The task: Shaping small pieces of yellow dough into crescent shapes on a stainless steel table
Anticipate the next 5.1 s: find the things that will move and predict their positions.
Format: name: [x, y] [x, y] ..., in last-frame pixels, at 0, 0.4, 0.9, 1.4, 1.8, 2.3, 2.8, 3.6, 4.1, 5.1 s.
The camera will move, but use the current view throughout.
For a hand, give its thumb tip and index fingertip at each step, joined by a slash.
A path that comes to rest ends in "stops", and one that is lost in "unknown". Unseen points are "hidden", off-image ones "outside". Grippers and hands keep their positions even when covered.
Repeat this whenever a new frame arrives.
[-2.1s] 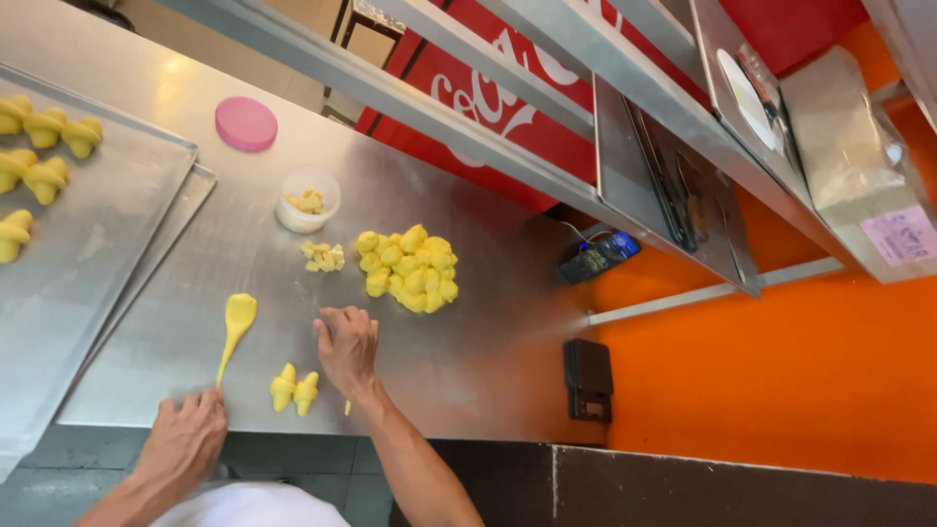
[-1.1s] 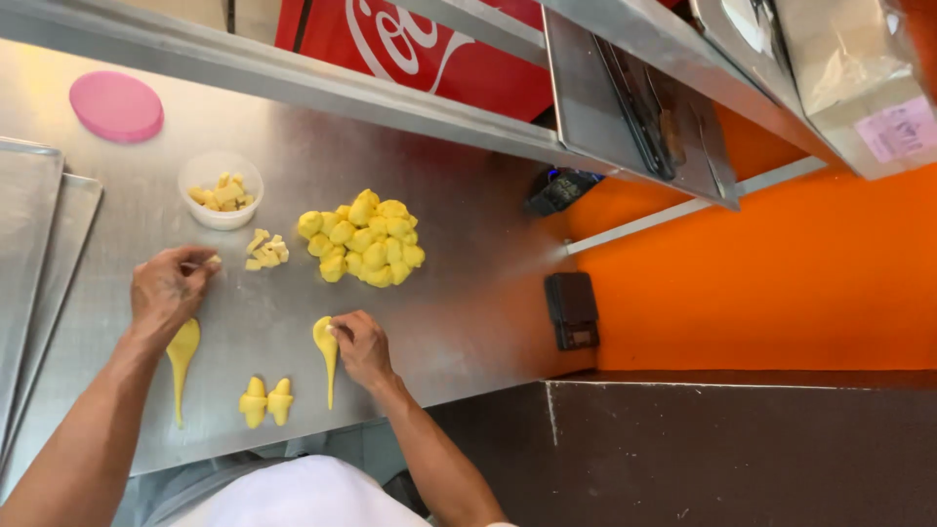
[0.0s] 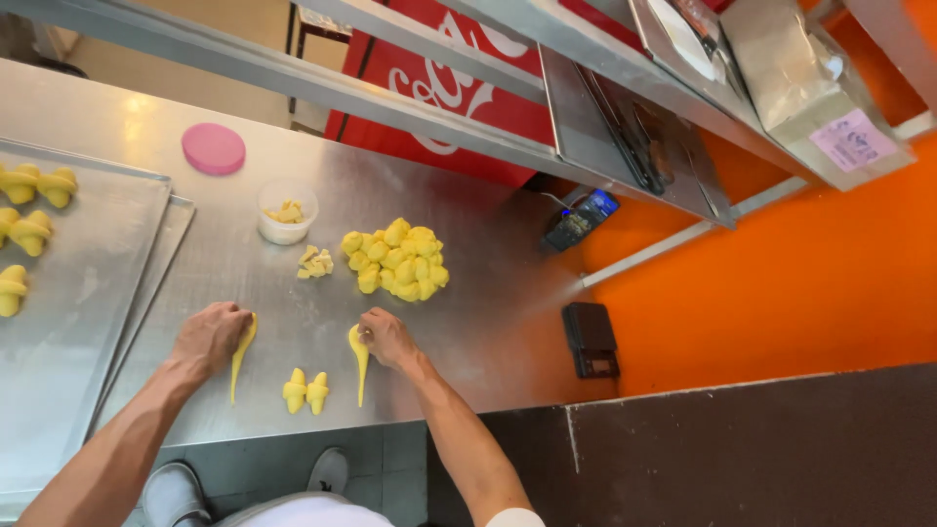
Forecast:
yellow dough piece: [243, 343] [244, 350] [244, 368] [251, 352] [249, 355] [248, 357] [253, 350] [248, 362] [257, 340] [251, 370]
left hand: [243, 326]/[246, 320] [247, 335]/[248, 318] [280, 307]/[255, 320] [291, 286]/[269, 300] [294, 289]/[274, 301] [294, 292]/[272, 303] [296, 286]/[278, 295] [296, 292]/[276, 300] [290, 281]/[275, 281] [234, 378]/[233, 375]
right hand: [361, 335]/[363, 330] [360, 340]/[361, 329] [362, 325]/[363, 334] [336, 294]/[349, 304] [329, 300]/[346, 312] [334, 300]/[349, 312] [293, 326]/[302, 329] [219, 392]/[253, 400] [220, 386]/[253, 397] [355, 429]/[343, 449]

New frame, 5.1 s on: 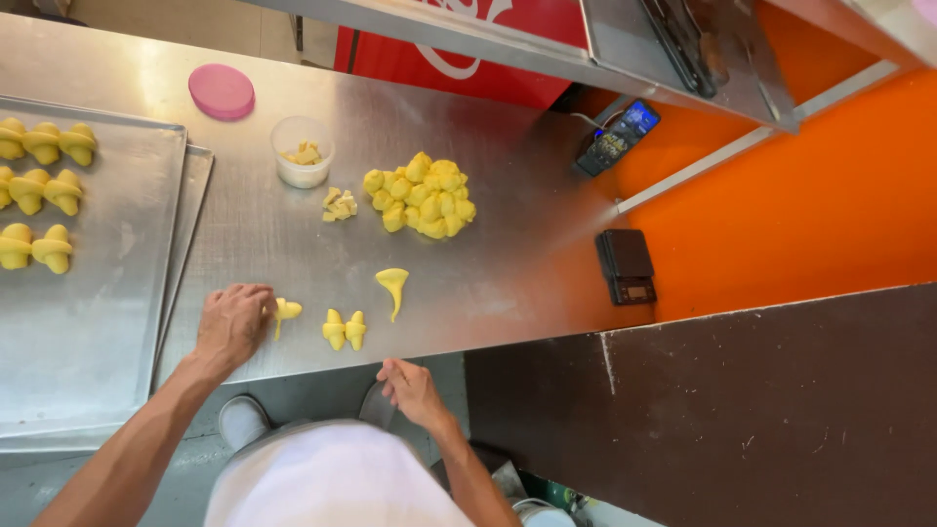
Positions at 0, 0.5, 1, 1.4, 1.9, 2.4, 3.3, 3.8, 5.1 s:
yellow dough piece: [286, 310] [281, 329] [303, 325] [315, 324] [315, 324] [315, 324] [315, 324] [315, 324] hidden
yellow dough piece: [392, 285] [392, 285] [392, 285] [392, 285] [390, 274] [395, 289] [397, 292] [412, 317] [381, 323]
left hand: [271, 318]/[270, 316] [274, 347]/[275, 323] [306, 335]/[297, 307] [376, 319]/[363, 308] [406, 310]/[405, 303] [400, 328]/[407, 319] [409, 362]/[409, 340] [415, 379]/[407, 385] [335, 350]/[337, 309]
right hand: [389, 359]/[380, 378] [406, 380]/[390, 395] [455, 302]/[444, 314] [426, 259]/[430, 272] [351, 234]/[375, 242] [351, 230]/[369, 244] [405, 298]/[399, 279] [419, 328]/[419, 308] [377, 323]/[388, 311]

